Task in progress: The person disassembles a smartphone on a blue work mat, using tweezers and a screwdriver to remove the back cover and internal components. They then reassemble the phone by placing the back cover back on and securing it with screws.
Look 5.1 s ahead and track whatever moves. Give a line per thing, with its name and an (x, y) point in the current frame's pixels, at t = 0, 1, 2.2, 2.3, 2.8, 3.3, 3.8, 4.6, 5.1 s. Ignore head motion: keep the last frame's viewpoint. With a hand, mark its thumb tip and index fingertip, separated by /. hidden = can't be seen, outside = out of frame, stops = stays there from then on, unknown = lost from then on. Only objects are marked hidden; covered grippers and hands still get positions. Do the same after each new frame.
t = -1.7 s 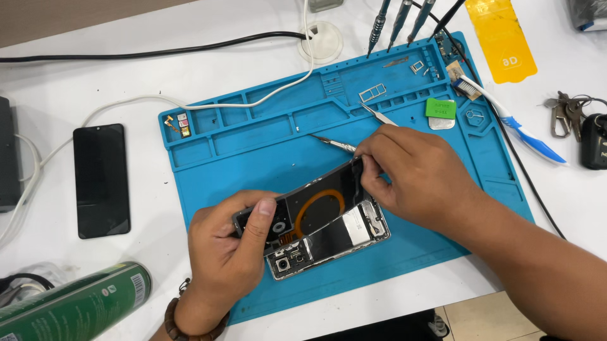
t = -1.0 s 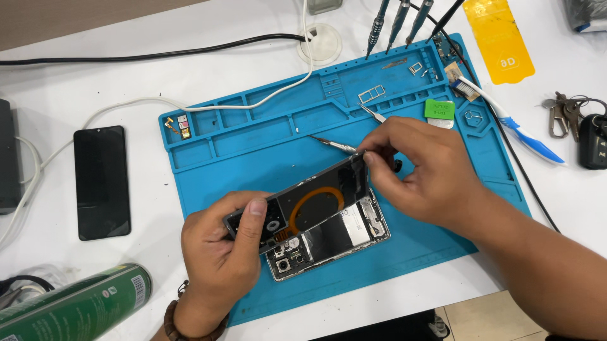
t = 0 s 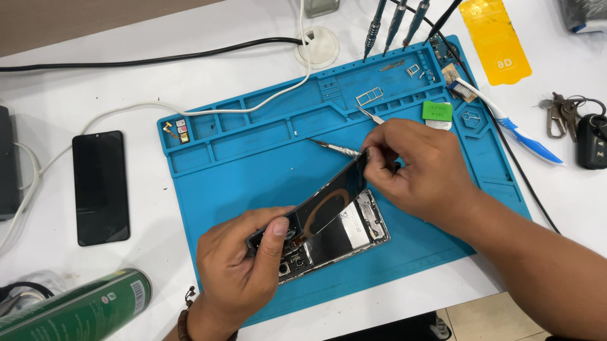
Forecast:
phone back cover with orange ring inside: (311, 207) (304, 207) (303, 204) (299, 201) (285, 190) (297, 201) (305, 208) (309, 208) (311, 212)
left hand: (281, 224)/(289, 210) (270, 221)/(277, 210) (251, 211)/(263, 205) (245, 206)/(258, 203) (226, 197)/(240, 196) (244, 201)/(260, 201) (264, 213)/(275, 207) (271, 219)/(279, 208) (282, 223)/(289, 212)
right hand: (373, 149)/(370, 154) (369, 150)/(365, 153) (389, 147)/(387, 153) (394, 140)/(389, 148) (436, 114)/(440, 109) (390, 115)/(412, 63) (362, 158)/(358, 158) (378, 147)/(370, 152) (363, 165)/(363, 162)

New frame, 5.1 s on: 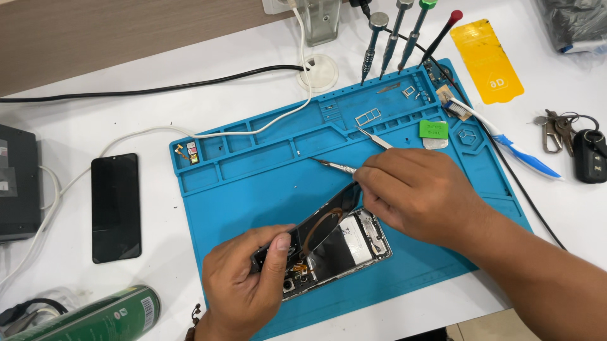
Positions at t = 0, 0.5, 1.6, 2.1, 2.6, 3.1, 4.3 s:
left hand: (284, 238)/(291, 228) (274, 238)/(284, 227) (284, 239)/(293, 229) (285, 241)/(294, 231) (268, 231)/(277, 227) (281, 238)/(291, 233) (271, 225)/(280, 229)
right hand: (360, 182)/(361, 179) (374, 170)/(374, 176) (359, 184)/(364, 187) (362, 189)/(367, 190) (358, 181)/(359, 181) (354, 193)/(361, 192) (382, 134)/(397, 97)

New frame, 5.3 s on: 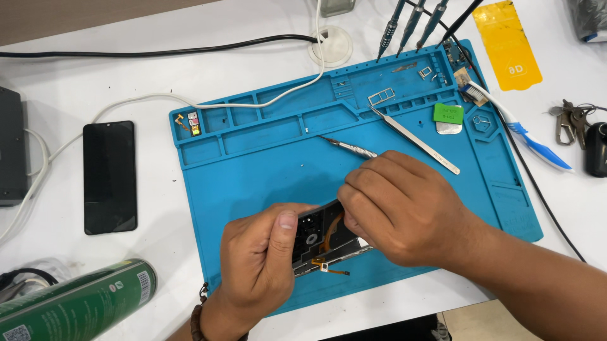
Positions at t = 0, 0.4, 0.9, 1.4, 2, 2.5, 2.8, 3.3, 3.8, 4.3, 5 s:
phone back cover with orange ring inside: (327, 230) (327, 228) (333, 225) (339, 219) (327, 202) (307, 166) (315, 174) (325, 186) (329, 192) (333, 196) (335, 199)
left hand: (287, 215)/(319, 209) (289, 212)/(319, 209) (289, 207)/(320, 212) (274, 203)/(306, 212) (250, 190)/(282, 202) (215, 188)/(250, 180) (260, 196)/(273, 193) (296, 206)/(301, 197) (300, 216)/(303, 204) (306, 222)/(308, 209) (307, 225)/(303, 209)
right hand: (342, 202)/(347, 196) (341, 198)/(347, 195) (360, 185)/(364, 192) (419, 152)/(415, 168) (402, 113)/(414, 128) (378, 162)/(369, 151) (381, 158)/(368, 150) (382, 164)/(374, 163) (382, 164)/(379, 167) (385, 164)/(380, 169) (389, 162)/(386, 169)

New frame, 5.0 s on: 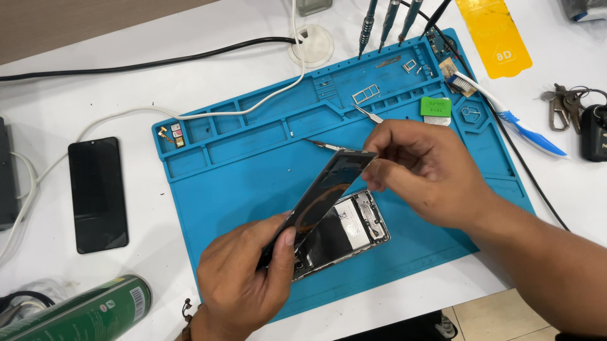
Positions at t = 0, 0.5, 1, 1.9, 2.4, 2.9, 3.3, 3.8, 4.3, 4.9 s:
phone back cover with orange ring inside: (317, 206) (322, 206) (318, 205) (298, 194) (283, 182) (279, 180) (285, 182) (311, 200) (317, 204) (304, 202)
left hand: (290, 234)/(285, 218) (300, 238)/(296, 219) (293, 233)/(286, 218) (263, 211)/(268, 206) (253, 202)/(260, 194) (243, 196)/(259, 193) (247, 201)/(266, 196) (278, 229)/(285, 217) (287, 237)/(289, 219) (267, 220)/(272, 212)
right hand: (371, 164)/(367, 171) (370, 164)/(372, 163) (367, 166)/(372, 167) (378, 180)/(380, 184) (376, 199)/(378, 207) (387, 133)/(375, 143) (360, 151)/(354, 142) (362, 158)/(364, 160) (368, 159)/(366, 166) (383, 152)/(373, 158)

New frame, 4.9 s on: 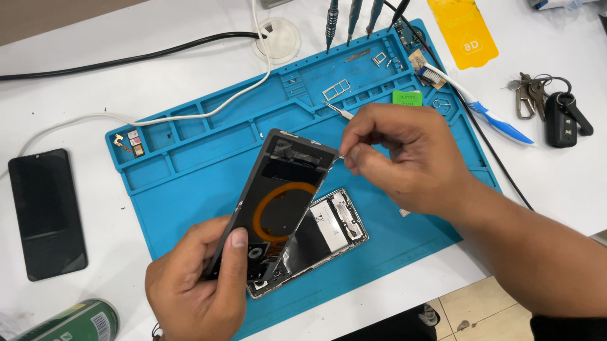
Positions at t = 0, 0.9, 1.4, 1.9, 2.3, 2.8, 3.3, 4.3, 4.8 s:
phone back cover with orange ring inside: (276, 207) (259, 194) (245, 197) (241, 224) (245, 186) (236, 181) (248, 191) (249, 189) (253, 203)
left hand: (238, 230)/(244, 220) (213, 220)/(233, 209) (193, 219)/(222, 204) (177, 229)/(224, 226) (166, 202)/(181, 173) (169, 192)/(192, 179) (195, 195)/(218, 181) (172, 294)/(170, 284) (167, 291)/(170, 285)
right hand: (356, 150)/(346, 157) (365, 138)/(366, 160) (340, 106)/(351, 135) (324, 135)/(300, 108) (311, 156)/(307, 135) (332, 158)/(322, 133) (331, 158)/(319, 113) (272, 210)/(245, 168) (274, 188)/(256, 183)

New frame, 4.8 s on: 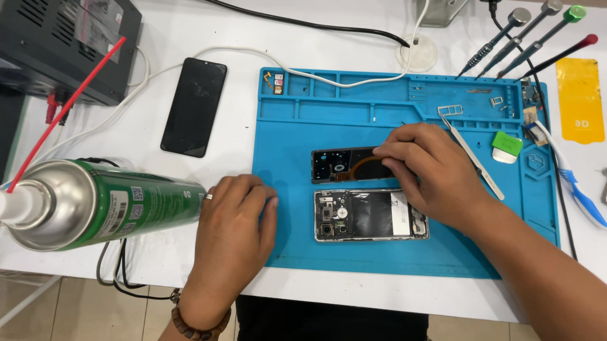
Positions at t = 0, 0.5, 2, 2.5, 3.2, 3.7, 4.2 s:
phone back cover with orange ring inside: (365, 164) (375, 179) (367, 199) (364, 200) (369, 200) (376, 199) (376, 199)
left hand: (273, 199)/(273, 197) (299, 202)/(300, 188) (334, 243)/(330, 227) (336, 247)/(334, 231) (353, 253)/(341, 230) (355, 253)/(343, 229) (358, 254)/(345, 228)
right hand: (387, 160)/(378, 149) (410, 182)/(398, 184) (405, 213)/(399, 214) (403, 212)/(394, 213) (400, 218)/(394, 213) (415, 229)/(393, 213) (412, 231)/(391, 213)

